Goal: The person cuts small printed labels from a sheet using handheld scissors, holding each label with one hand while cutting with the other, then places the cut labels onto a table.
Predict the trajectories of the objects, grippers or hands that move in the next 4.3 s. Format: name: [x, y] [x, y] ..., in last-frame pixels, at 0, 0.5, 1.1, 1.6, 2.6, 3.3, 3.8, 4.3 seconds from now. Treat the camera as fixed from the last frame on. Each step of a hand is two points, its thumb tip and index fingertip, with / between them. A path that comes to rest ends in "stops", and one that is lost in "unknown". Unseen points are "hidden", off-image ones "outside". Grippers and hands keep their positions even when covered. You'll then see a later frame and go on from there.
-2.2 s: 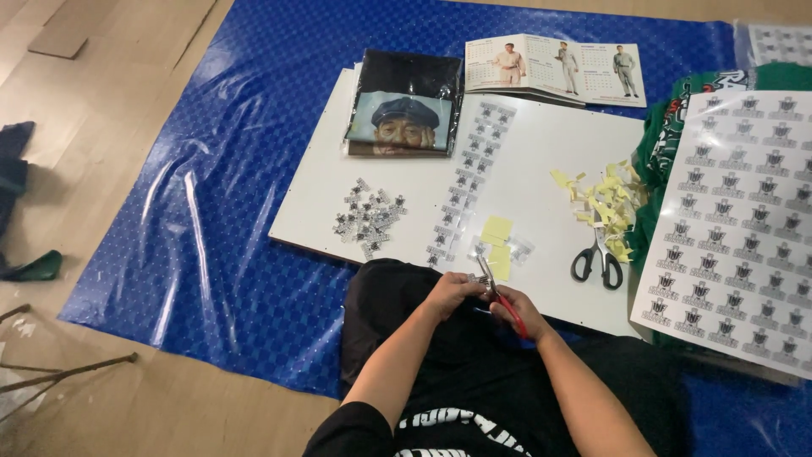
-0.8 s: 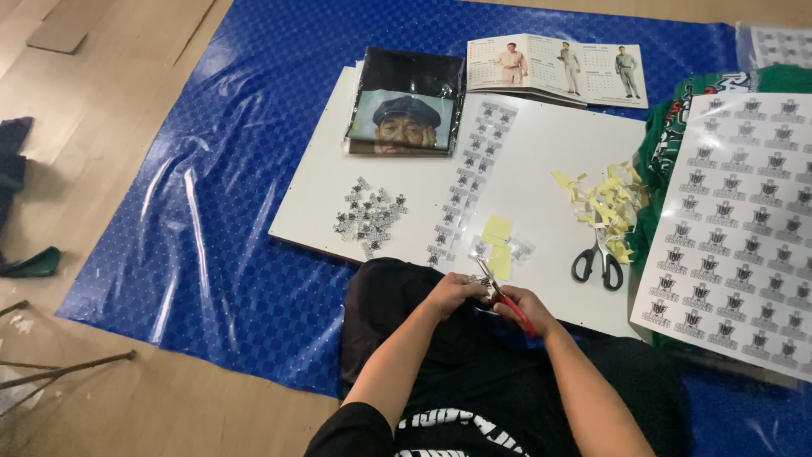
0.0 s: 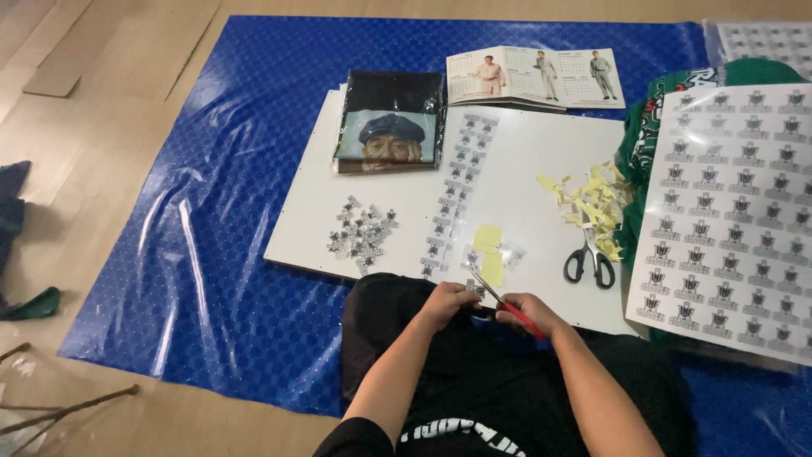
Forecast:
red-handled scissors: [502, 303] [515, 306] [491, 278] [488, 278] [511, 267] [519, 267] [530, 275] [514, 277]
small printed label: [475, 289] [472, 291] [465, 290] [464, 296] [488, 264] [489, 269] [483, 273] [484, 275]
left hand: [477, 295]/[472, 301] [475, 298]/[471, 303] [470, 294]/[469, 304] [468, 298]/[471, 306] [483, 272]/[483, 278] [470, 258]/[481, 272] [476, 279]/[476, 285] [480, 283]/[479, 288]
right hand: [493, 319]/[501, 319] [504, 323]/[507, 318] [472, 284]/[484, 268] [472, 291]/[483, 276] [488, 271]/[503, 258] [500, 272]/[512, 260] [508, 279]/[523, 267] [493, 284]/[507, 269]

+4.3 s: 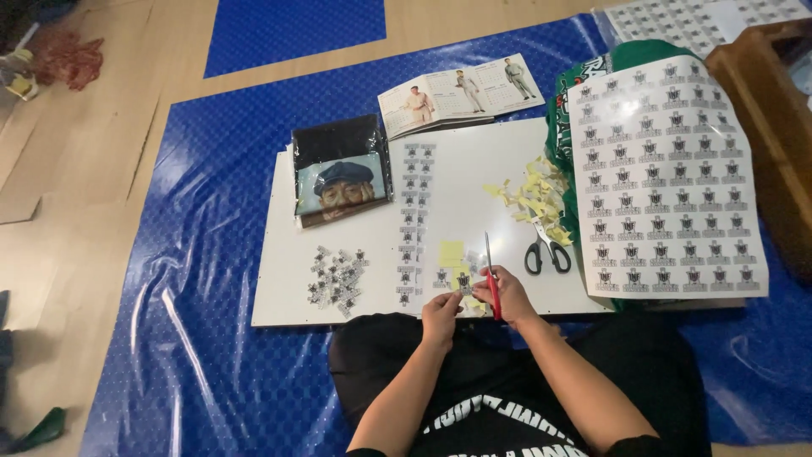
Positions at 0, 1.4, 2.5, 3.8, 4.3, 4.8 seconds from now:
red-handled scissors: [491, 278] [503, 320] [516, 299] [534, 305] stops
small printed label with yellow backing: [465, 272] [465, 272] [454, 253] [496, 315] stops
left hand: [460, 292]/[462, 297] [414, 282]/[412, 279] [442, 270]/[444, 273] [433, 288]/[427, 271] [433, 291]/[427, 287] [500, 294]/[502, 288]
right hand: [473, 290]/[483, 272] [521, 329]/[508, 316] [513, 307]/[512, 293] [542, 323]/[538, 302] [532, 315]/[535, 299] [535, 316]/[534, 298]

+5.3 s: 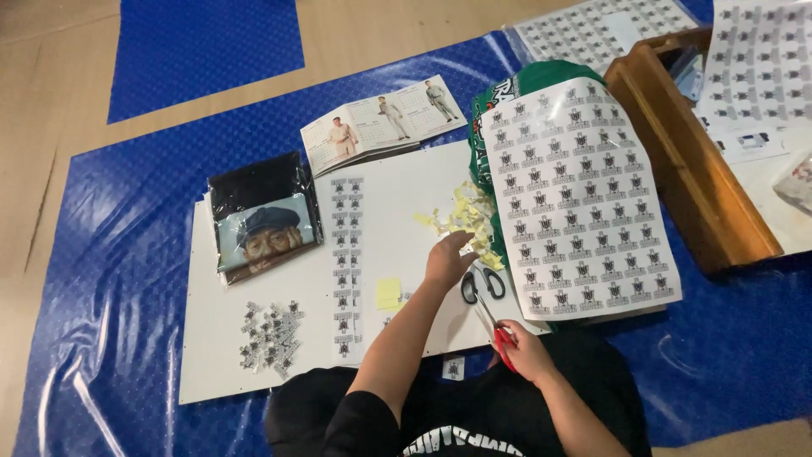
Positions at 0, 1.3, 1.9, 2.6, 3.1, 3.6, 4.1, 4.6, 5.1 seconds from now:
red-handled scissors: [499, 334] [487, 338] [454, 328] [435, 321] [428, 335] [426, 335] [435, 367] stops
small printed label with yellow backing: [453, 368] [429, 318] [433, 356] [410, 358] [397, 359] [402, 364] [372, 339] [388, 343] [392, 346]
left hand: [473, 258]/[471, 236] [428, 314]/[429, 314] [427, 349]/[437, 341] [410, 351]/[410, 344] [386, 337]/[394, 335] [399, 353]/[397, 350] [383, 339]/[379, 343] [397, 344]/[391, 347] [394, 345]/[391, 335]
right hand: [497, 345]/[497, 326] [478, 349]/[483, 330] [440, 338]/[447, 320] [429, 337]/[432, 312] [415, 353]/[421, 327] [421, 353]/[422, 327] [426, 381]/[427, 361] [422, 377]/[418, 362] [425, 383]/[421, 366]

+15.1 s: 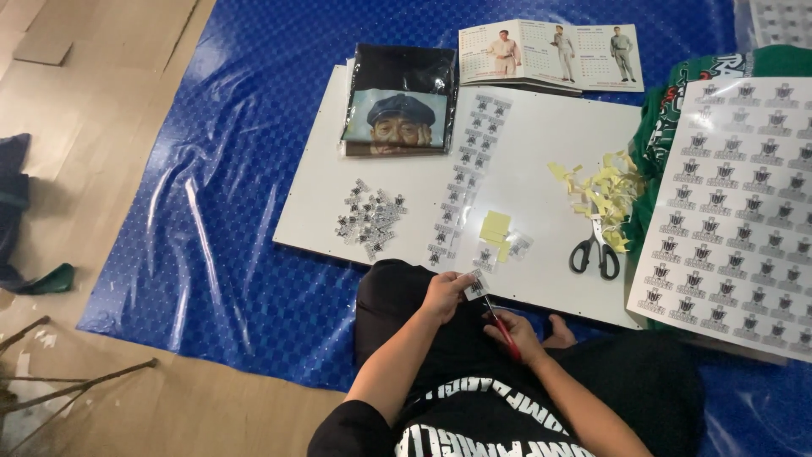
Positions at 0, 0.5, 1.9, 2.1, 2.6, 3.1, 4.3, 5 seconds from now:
small printed label with yellow backing: [476, 286] [475, 285] [478, 286] [479, 285] [488, 292] stops
left hand: [472, 279]/[468, 282] [473, 277]/[469, 281] [475, 279]/[471, 277] [473, 279]/[471, 277] [480, 288]/[479, 288] [481, 291]/[478, 291] stops

